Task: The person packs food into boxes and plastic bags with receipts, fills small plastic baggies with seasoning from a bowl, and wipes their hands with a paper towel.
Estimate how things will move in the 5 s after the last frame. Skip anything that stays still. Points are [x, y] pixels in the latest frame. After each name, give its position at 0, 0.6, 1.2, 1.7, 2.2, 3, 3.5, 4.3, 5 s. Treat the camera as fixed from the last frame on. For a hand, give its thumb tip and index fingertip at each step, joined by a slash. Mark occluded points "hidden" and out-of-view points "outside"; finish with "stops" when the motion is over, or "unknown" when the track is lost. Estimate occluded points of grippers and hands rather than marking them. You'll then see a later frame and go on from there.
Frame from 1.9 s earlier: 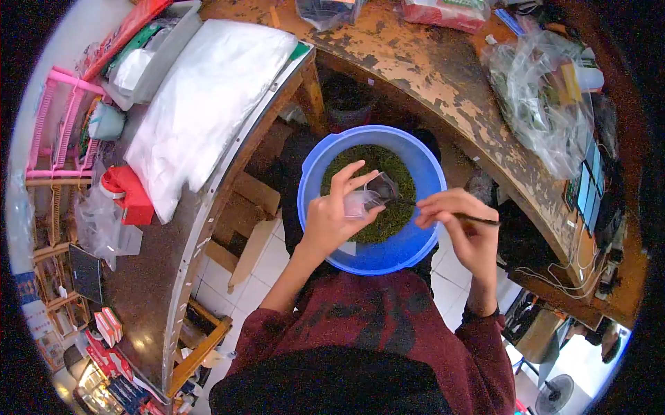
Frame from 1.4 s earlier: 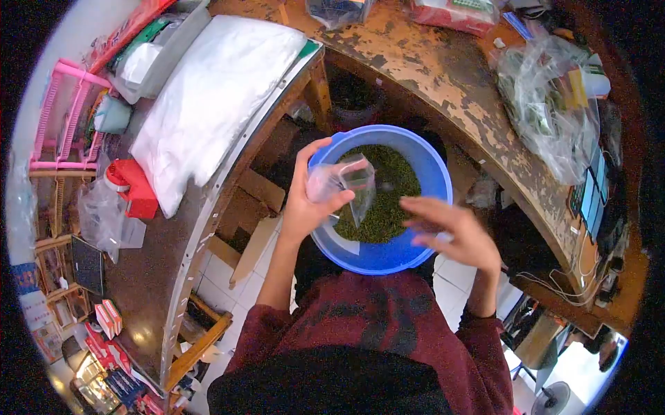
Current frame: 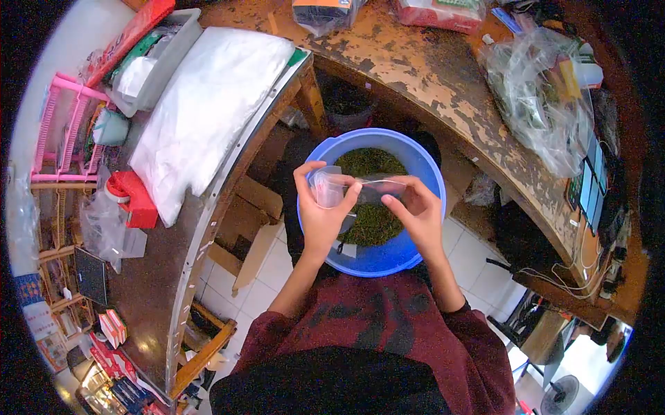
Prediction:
bunch of small clear zip baggies: [328, 187] [322, 194] [371, 206] [369, 215] [375, 220] [348, 191] [344, 203] [332, 188] [331, 195]
small empty zip baggie: hidden hidden hidden hidden hidden [391, 199] [391, 200] [369, 180] [367, 188]
left hand: [358, 186]/[324, 164] [357, 193]/[317, 175] [380, 198]/[359, 145] [372, 219]/[358, 159] [374, 224]/[371, 163] [375, 192]/[372, 184] [375, 210]/[372, 205] [379, 198]/[371, 199] [375, 207]/[366, 206]
right hand: [385, 201]/[387, 178] [414, 192]/[414, 189] [449, 193]/[454, 143] [392, 209]/[396, 177] [394, 224]/[392, 201] [421, 193]/[419, 192] [419, 186]/[418, 182] [560, 205]/[543, 170] [590, 251]/[596, 208]

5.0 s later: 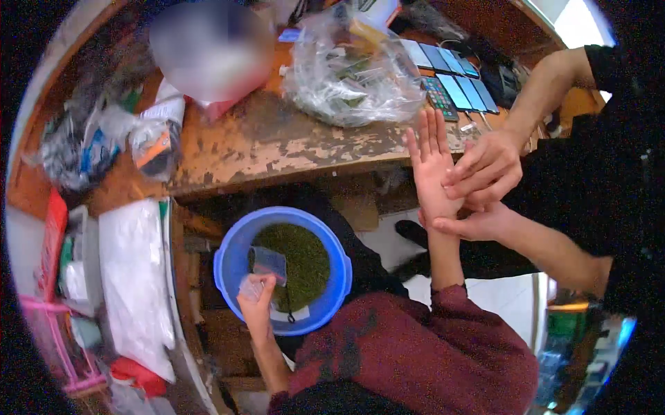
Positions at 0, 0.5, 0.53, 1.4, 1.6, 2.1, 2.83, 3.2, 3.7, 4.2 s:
blue plastic bowl of green seasoning: [283, 271] [283, 271] [283, 271] [283, 271] [283, 271] [279, 271] [302, 289] [314, 235] hidden hidden
bunch of small clear zip baggies: [251, 287] [240, 277] [239, 277] [201, 138] [207, 123] [227, 138] stops
small empty zip baggie: [269, 265] [260, 253] [259, 253] [264, 120] [270, 119] stops
small white lump: hidden hidden hidden [416, 195] [409, 194] [400, 195] [450, 254] [447, 232] [431, 169] [388, 17]
left hand: [273, 277]/[269, 280] [263, 270]/[259, 273] [262, 269]/[258, 272] [208, 125]/[215, 132] [228, 118]/[188, 119] [227, 259]/[214, 253] [249, 284]/[248, 279] [283, 216]/[278, 211] [304, 203]/[299, 207] [129, 140]/[129, 142]
right hand: [471, 142]/[437, 111] [429, 147]/[430, 179] [429, 147]/[429, 179] [413, 161]/[410, 173] [408, 161]/[396, 168] [409, 160]/[376, 149] [446, 237]/[438, 211] [442, 213]/[436, 195] [422, 144]/[419, 139] outside/[368, 3]

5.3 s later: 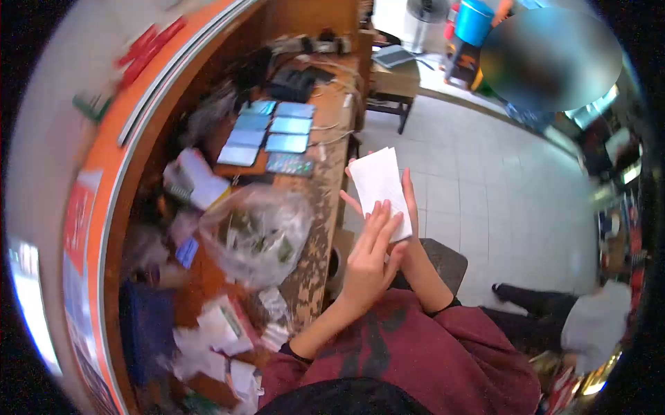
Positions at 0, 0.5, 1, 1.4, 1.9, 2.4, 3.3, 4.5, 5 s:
white paper towel: [380, 192] [494, 117] [497, 83] [529, 75] [561, 100] [546, 86] [542, 61] [509, 69] hidden
left hand: [393, 236]/[397, 214] [497, 134]/[500, 123] [493, 82]/[492, 82] [521, 78]/[524, 73] [556, 100]/[555, 99] [543, 89]/[542, 88] [540, 63]/[540, 63] [509, 68]/[507, 68] [506, 68]/[505, 69]
right hand: [410, 170]/[370, 156] [521, 120]/[498, 107] [543, 111]/[525, 95] [550, 88]/[534, 78] [566, 103]/[570, 107] [549, 86]/[550, 84] [546, 62]/[547, 59] [535, 59]/[536, 61] [537, 73]/[539, 77]

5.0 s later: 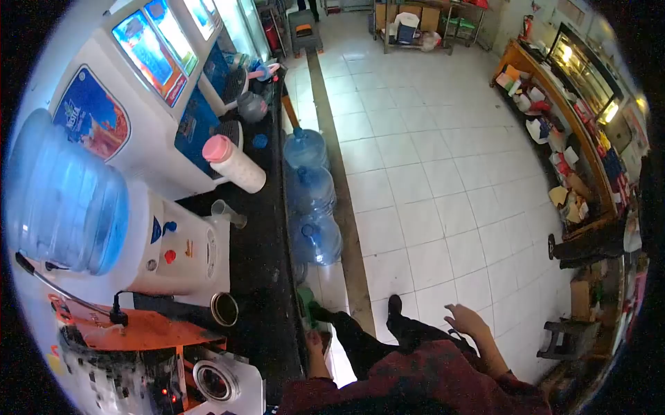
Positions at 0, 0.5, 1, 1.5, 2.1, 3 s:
left hand: [313, 330]/[315, 330] [363, 309]/[366, 309] [382, 318]/[384, 321] [458, 265]/[454, 264] [482, 155]/[479, 158] [503, 83]/[501, 86]
right hand: [445, 319]/[448, 307] [456, 325]/[452, 324] [501, 306]/[497, 310] [459, 198]/[454, 199] [511, 190]/[510, 192] [520, 170]/[517, 173]

